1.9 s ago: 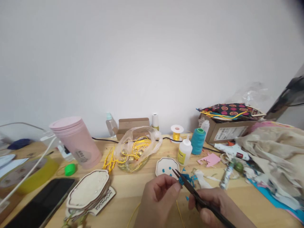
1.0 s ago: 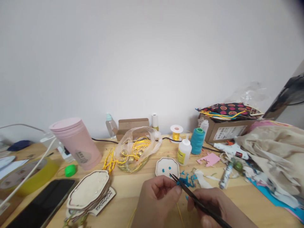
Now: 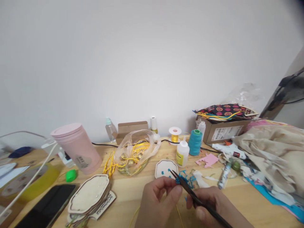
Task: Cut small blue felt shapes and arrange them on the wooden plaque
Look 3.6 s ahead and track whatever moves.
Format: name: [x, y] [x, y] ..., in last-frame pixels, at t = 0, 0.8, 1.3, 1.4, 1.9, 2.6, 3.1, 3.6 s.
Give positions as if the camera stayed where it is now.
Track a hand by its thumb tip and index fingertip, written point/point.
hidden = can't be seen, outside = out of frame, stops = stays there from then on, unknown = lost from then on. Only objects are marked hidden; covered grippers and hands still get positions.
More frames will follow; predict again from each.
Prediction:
small blue felt piece: [178, 181] [175, 183] [176, 185] [176, 184] [176, 185] [177, 186] [178, 186] [178, 190]
left hand: [180, 184]/[179, 186] [179, 184]/[177, 193] [179, 186]/[176, 194] [178, 184]/[175, 193] [177, 185]/[176, 192] [177, 185]/[176, 193] [180, 189]/[178, 196] [177, 195]/[175, 197]
right hand: [195, 213]/[194, 219] [194, 216]/[191, 218] [194, 215]/[197, 222] [195, 215]/[198, 222] [194, 214]/[200, 223] [190, 214]/[184, 213] [195, 215]/[193, 224] [199, 223]/outside

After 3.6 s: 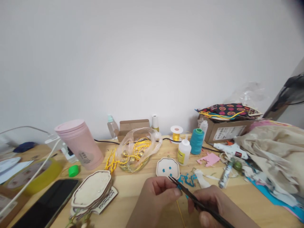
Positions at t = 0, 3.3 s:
right hand: [201, 220]/[198, 225] [198, 204]/[197, 223]

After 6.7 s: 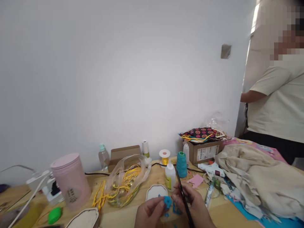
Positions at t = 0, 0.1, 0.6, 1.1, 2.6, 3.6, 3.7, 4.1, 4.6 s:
black scissors: [184, 198] [183, 201] [186, 202] [187, 213] [179, 212] [174, 211] [174, 212] [175, 213] [176, 215]
small blue felt piece: hidden [168, 204] [172, 204] [172, 207] [163, 199] [162, 200] [162, 200] [161, 201] [160, 204]
right hand: [170, 196]/[172, 189] [170, 201]/[173, 192] [172, 201]/[174, 192] [181, 212]/[177, 210] [172, 225]/[164, 211] [172, 219]/outside [172, 217]/outside [173, 223]/outside [174, 224]/outside

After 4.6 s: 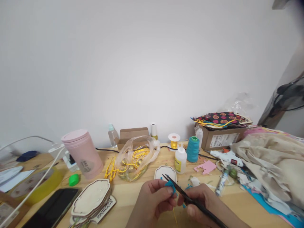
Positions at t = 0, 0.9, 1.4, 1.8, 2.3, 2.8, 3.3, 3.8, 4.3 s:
black scissors: [188, 198] [187, 196] [186, 197] [188, 199] [192, 203] [194, 205] [196, 207] [191, 203] [188, 201]
small blue felt piece: [171, 186] [172, 181] [172, 183] [172, 188] [172, 192] [173, 194] [173, 195] [172, 188] [172, 187]
left hand: [176, 188]/[174, 190] [179, 184]/[177, 189] [177, 189]/[176, 191] [176, 194]/[176, 195] [175, 200]/[176, 197] [175, 204]/[177, 199] [174, 203]/[177, 203] [176, 195]/[174, 203] [177, 193]/[177, 200]
right hand: [187, 209]/[182, 215] [186, 206]/[176, 205] [189, 213]/[176, 211] [188, 216]/[175, 212] [191, 224]/[181, 218] [190, 227]/[184, 218] outside/[184, 218] [195, 209]/[185, 218] [188, 203]/[187, 216]

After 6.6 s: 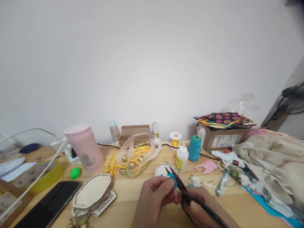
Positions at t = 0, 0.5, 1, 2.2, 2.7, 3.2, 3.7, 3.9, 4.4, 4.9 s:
small blue felt piece: [172, 179] [173, 180] [174, 182] [173, 185] [171, 176] [168, 175] [171, 178] stops
left hand: [175, 179]/[176, 194] [177, 180]/[178, 191] [177, 181]/[178, 187] [176, 187]/[175, 195] [179, 180]/[179, 182] [174, 175]/[173, 183] [179, 178]/[178, 187] [178, 178]/[176, 186] [177, 179]/[178, 188] [177, 181]/[176, 191]

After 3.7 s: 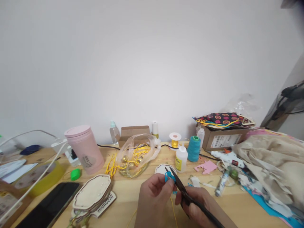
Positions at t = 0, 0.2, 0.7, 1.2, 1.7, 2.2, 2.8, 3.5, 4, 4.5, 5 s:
left hand: [178, 178]/[176, 187] [177, 178]/[175, 186] [176, 180]/[177, 188] [175, 182]/[175, 191] [179, 183]/[180, 188] [178, 184]/[178, 188] [177, 187]/[177, 194] [175, 188]/[175, 198] [174, 187]/[175, 195] [174, 183]/[179, 188] [174, 183]/[177, 198]
right hand: [189, 205]/[177, 208] [191, 207]/[179, 211] [188, 205]/[182, 212] [187, 207]/[182, 212] [188, 205]/[182, 209] [190, 206]/[181, 209] [189, 213]/[182, 213] [190, 213]/[183, 213] [188, 212]/[183, 213] [191, 205]/[182, 207] unknown

